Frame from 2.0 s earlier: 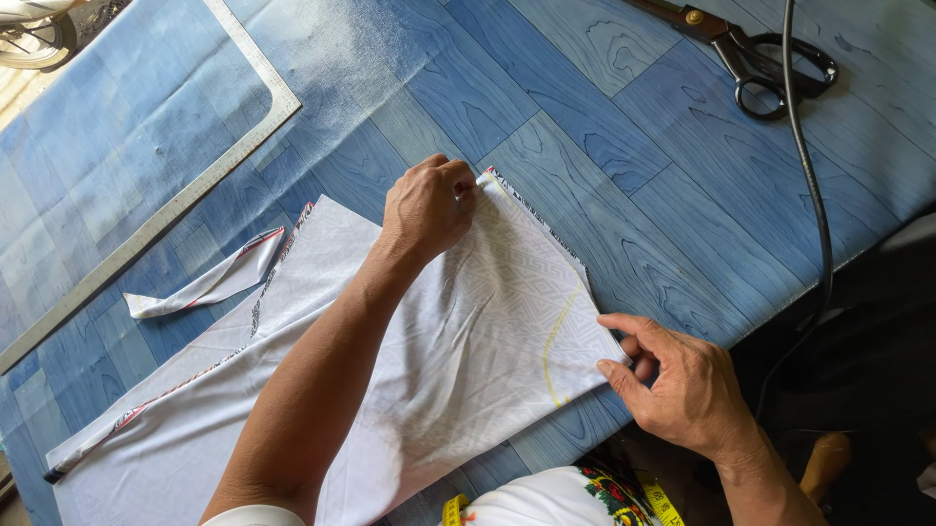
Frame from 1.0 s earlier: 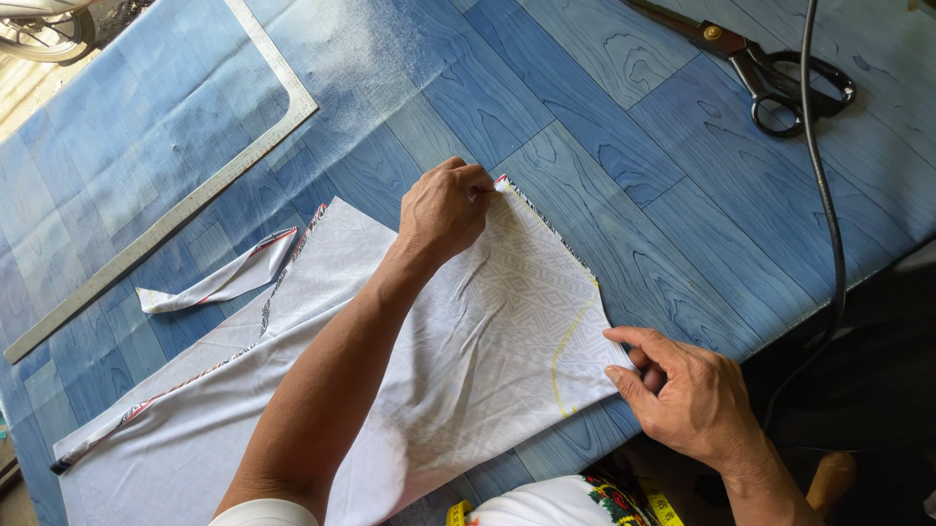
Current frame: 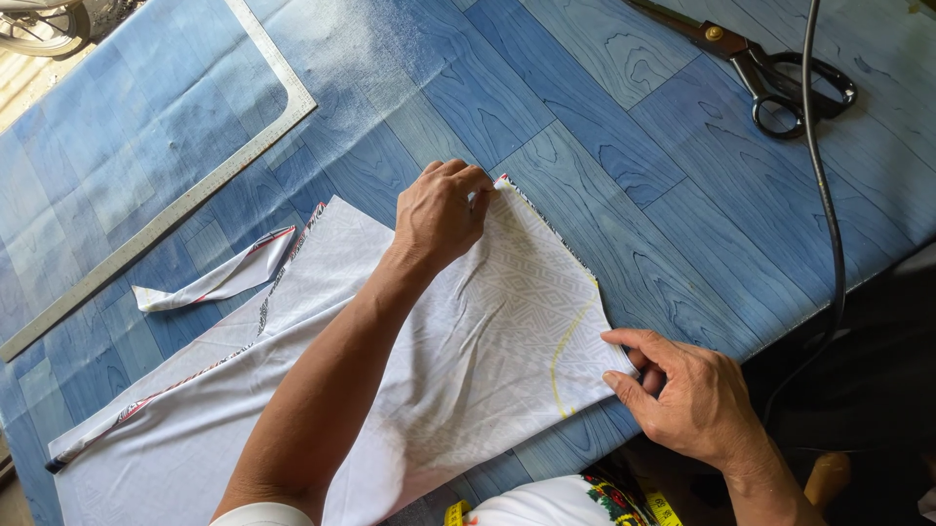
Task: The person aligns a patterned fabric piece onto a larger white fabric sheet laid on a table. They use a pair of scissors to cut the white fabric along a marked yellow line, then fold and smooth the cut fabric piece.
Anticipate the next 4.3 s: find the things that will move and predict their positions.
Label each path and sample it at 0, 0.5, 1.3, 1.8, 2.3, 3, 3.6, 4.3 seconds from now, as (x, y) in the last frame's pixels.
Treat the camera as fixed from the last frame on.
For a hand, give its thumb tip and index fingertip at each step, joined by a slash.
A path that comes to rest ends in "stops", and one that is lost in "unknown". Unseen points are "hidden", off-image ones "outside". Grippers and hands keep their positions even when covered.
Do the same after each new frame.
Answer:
left hand: (480, 191)/(489, 195) (480, 207)/(483, 199) (483, 197)/(486, 186) (479, 191)/(493, 189) (499, 209)/(502, 188) (497, 198)/(505, 189) (499, 204)/(512, 182) (477, 190)/(487, 195)
right hand: (612, 380)/(606, 338) (612, 380)/(606, 339) (613, 383)/(605, 340) (608, 379)/(619, 357) (605, 379)/(638, 377) (607, 373)/(626, 361) (601, 379)/(614, 347) (635, 360)/(615, 346)

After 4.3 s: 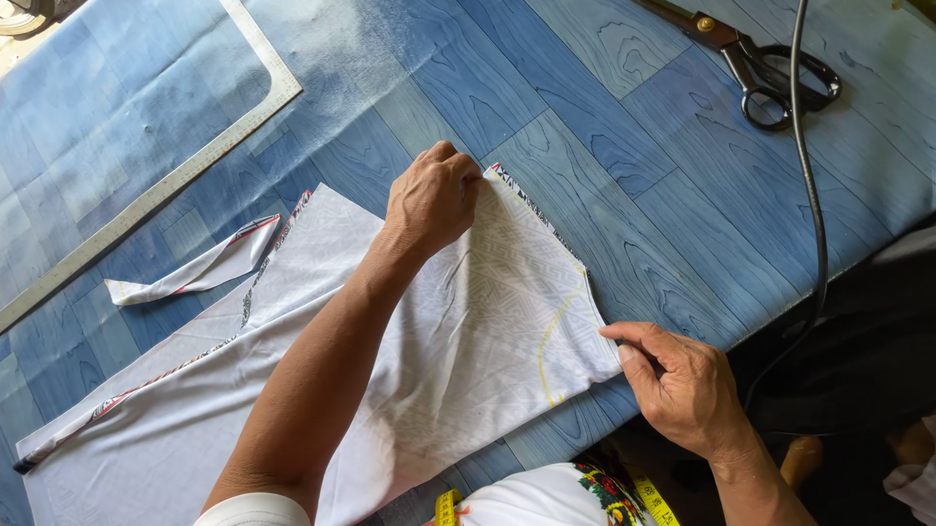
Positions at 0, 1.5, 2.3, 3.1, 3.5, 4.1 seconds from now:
large white fabric piece with yellow markings: (407, 383) (417, 378) (416, 382) (414, 389) (411, 390) (361, 397)
left hand: (468, 177)/(478, 183) (552, 263)/(558, 257) (572, 261)/(568, 264) (569, 254)/(572, 262) (569, 252)/(568, 264) (513, 252)/(528, 203)
right hand: (626, 347)/(606, 334) (607, 350)/(607, 334) (615, 384)/(606, 370) (597, 407)/(598, 372) (565, 433)/(567, 373) (552, 411)/(547, 353)

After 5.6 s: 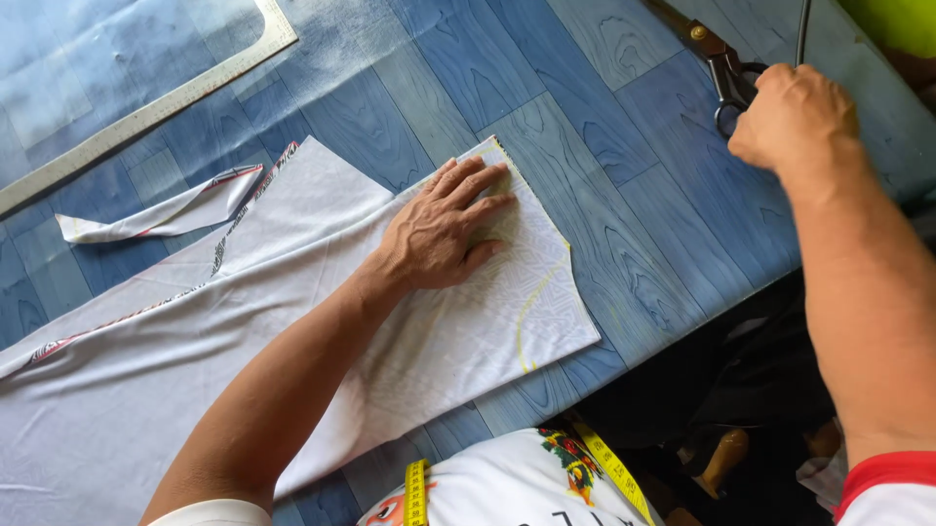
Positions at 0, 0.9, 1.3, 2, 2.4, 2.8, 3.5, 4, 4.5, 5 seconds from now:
large white fabric piece with yellow markings: (358, 351) (358, 351) (358, 351) (358, 351) (358, 351) (358, 351) (320, 357) (322, 357) (318, 359) (317, 363)
black tailor's scissors: (721, 57) outside (606, 524) (593, 502) (586, 498) (579, 493) (568, 487) (562, 479) (560, 480) (554, 479)
left hand: (500, 249)/(512, 201) (508, 248)/(519, 199) (492, 356)/(524, 278) (488, 363)/(512, 265) (485, 365)/(509, 266) (484, 368)/(511, 268) (485, 369)/(512, 268) (485, 370)/(508, 268) (484, 372)/(506, 269) (483, 371)/(500, 270)
right hand: (739, 135)/(768, 99) outside outside outside outside outside outside outside outside outside

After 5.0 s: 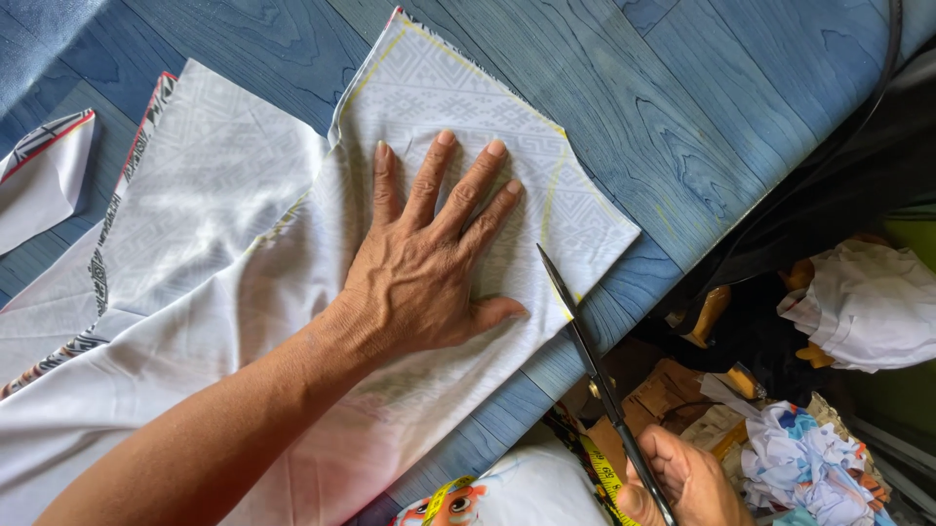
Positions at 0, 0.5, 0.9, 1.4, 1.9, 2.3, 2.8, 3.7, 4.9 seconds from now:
large white fabric piece with yellow markings: (307, 373) (317, 384) (316, 387) (307, 402) (314, 401) (319, 405) (322, 405) (320, 415) (324, 422)
black tailor's scissors: (610, 402) (602, 393) (595, 393) (589, 390) (585, 382) (582, 382) (586, 373) (593, 353) (574, 334)
left hand: (521, 318)/(518, 184) (529, 326)/(515, 196) (531, 324)/(507, 206) (495, 268)/(499, 191) (510, 298)/(505, 167) (511, 299)/(498, 170) (514, 297)/(484, 183) (511, 305)/(479, 193) (507, 306)/(478, 200)
right hand: (609, 486)/(640, 477) (594, 475)/(629, 464) (586, 473)/(616, 469) (591, 471)/(606, 465) (582, 469)/(600, 456) (572, 457)/(595, 459) (590, 452)/(594, 451) (598, 425)/(602, 425) (566, 390)/(585, 414)

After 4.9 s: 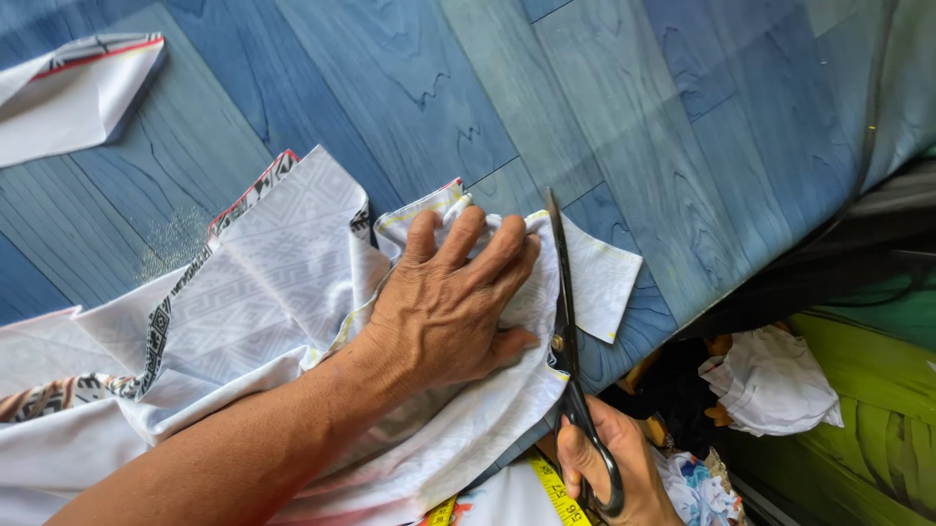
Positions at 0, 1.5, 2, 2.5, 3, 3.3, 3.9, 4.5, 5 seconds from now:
large white fabric piece with yellow markings: (329, 431) (295, 384) (250, 448) (258, 327) (220, 368) (231, 343) (236, 314) (239, 343) (239, 343)
black tailor's scissors: (570, 376) (746, 177) stops
narrow white fabric strip: (61, 105) (61, 105) (61, 105) (61, 105) (61, 105) outside (332, 275) (162, 523) (121, 475)
small white fabric offcut: (601, 281) (816, 256) hidden hidden hidden hidden hidden hidden hidden
left hand: (529, 341)/(531, 238) (413, 439)/(405, 379) (114, 509)/(55, 498) outside outside outside outside outside outside
right hand: (566, 429)/(570, 453) (829, 265)/(835, 260) unknown

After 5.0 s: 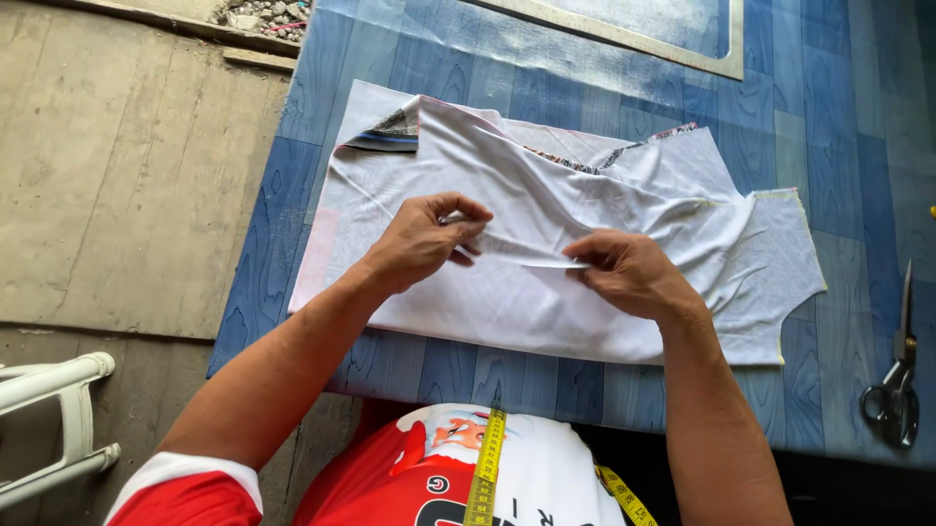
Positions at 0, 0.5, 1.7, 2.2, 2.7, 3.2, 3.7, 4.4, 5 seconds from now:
narrow white fabric strip: (519, 256) (479, 267) (468, 268) stops
yellow tailor's chalk: (933, 210) hidden hidden hidden (852, 166) (480, 253) (472, 243) (513, 272) (485, 258)
left hand: (483, 221)/(488, 215) (419, 234)/(428, 222) (450, 264)/(458, 248) (449, 275)/(459, 258) (450, 279)/(457, 269) (464, 274)/(481, 218) (459, 280)/(492, 220) (466, 280)/(492, 212) (417, 252)/(420, 254)
right hand: (570, 272)/(563, 258) (546, 287)/(537, 280) unknown

